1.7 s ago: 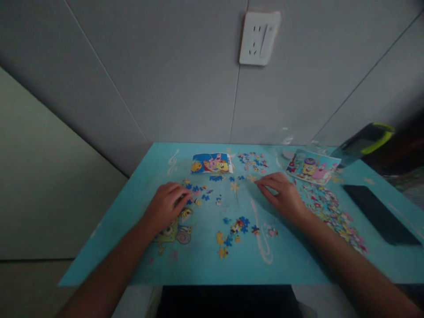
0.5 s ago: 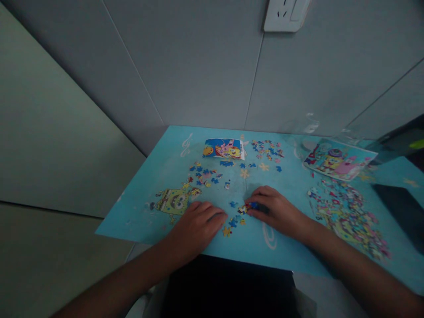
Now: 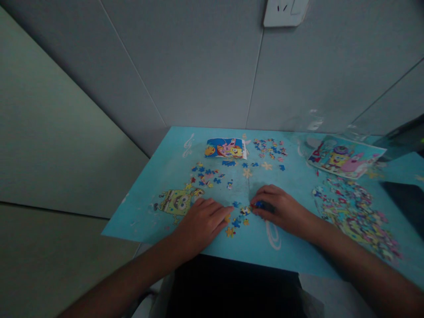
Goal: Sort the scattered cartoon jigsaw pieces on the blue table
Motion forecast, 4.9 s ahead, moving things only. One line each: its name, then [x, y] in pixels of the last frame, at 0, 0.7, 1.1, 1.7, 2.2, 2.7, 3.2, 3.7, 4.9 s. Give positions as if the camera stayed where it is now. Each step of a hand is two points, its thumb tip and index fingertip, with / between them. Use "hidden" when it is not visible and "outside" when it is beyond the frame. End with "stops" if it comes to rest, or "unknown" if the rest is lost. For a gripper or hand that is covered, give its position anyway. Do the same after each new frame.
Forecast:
orange-yellow jigsaw piece: [227, 218] [226, 216] [225, 216] [208, 185] [197, 175] [186, 166] stops
red jigsaw piece: hidden hidden hidden [256, 208] [261, 186] [277, 167] [270, 142] hidden hidden
left hand: [227, 222]/[233, 211] [226, 222]/[229, 213] [226, 222]/[227, 215] [207, 189]/[207, 182] [188, 168]/[186, 165] [187, 169]/[189, 168] [187, 169]/[190, 169] [186, 169]/[189, 168] [188, 171]/[192, 171]
right hand: [256, 211]/[251, 207] [257, 213]/[256, 209] [259, 212]/[253, 206] [258, 207]/[257, 208] [268, 186]/[266, 181] [283, 166]/[281, 166] [272, 142]/[271, 143] [263, 174]/[259, 174] [260, 219]/[253, 213]

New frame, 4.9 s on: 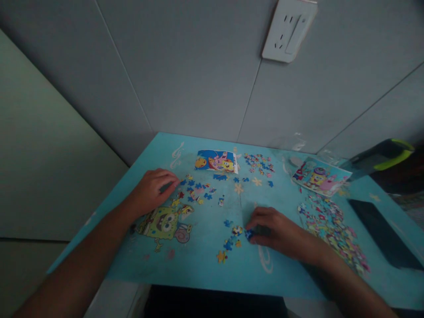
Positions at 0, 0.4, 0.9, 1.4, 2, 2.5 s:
blue jigsaw pieces: [249, 233] [255, 230] [249, 148] [250, 151] stops
left hand: [176, 185]/[180, 184] [177, 185]/[180, 184] [173, 182]/[178, 182] [174, 183]/[179, 182] [174, 184]/[179, 182] [215, 278]/[226, 267]
right hand: [253, 240]/[246, 234] [256, 234]/[254, 232] [250, 147]/[248, 146] [253, 151]/[253, 152] [273, 198]/[266, 193] [284, 234]/[272, 227]

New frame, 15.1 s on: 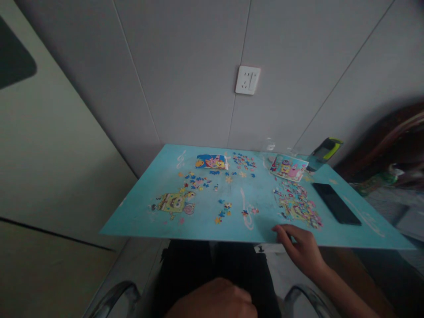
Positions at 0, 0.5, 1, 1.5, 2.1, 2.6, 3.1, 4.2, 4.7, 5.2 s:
left hand: outside [213, 213]/[208, 222] [231, 225]/[237, 208] [245, 233]/[258, 204] [210, 216]/[218, 194] [192, 207]/[211, 182] [175, 226]/[198, 198] [148, 220]/[167, 199] unknown
right hand: [277, 232]/[275, 239] [261, 214]/[256, 207] [275, 208]/[269, 202] [313, 253]/[286, 208] [328, 240]/[305, 205] [325, 226]/[299, 197] [268, 277]/[262, 281] unknown

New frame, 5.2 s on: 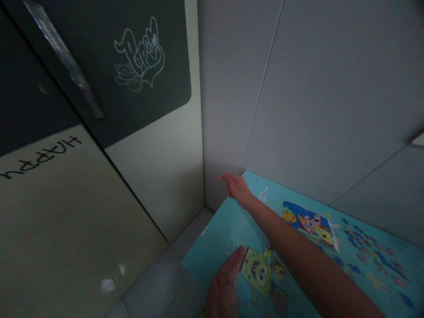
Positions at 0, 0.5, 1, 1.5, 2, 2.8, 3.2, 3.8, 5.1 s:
right hand: [224, 171]/[218, 182] [294, 198]/[274, 203] [328, 312]/[313, 300] outside outside outside outside outside outside

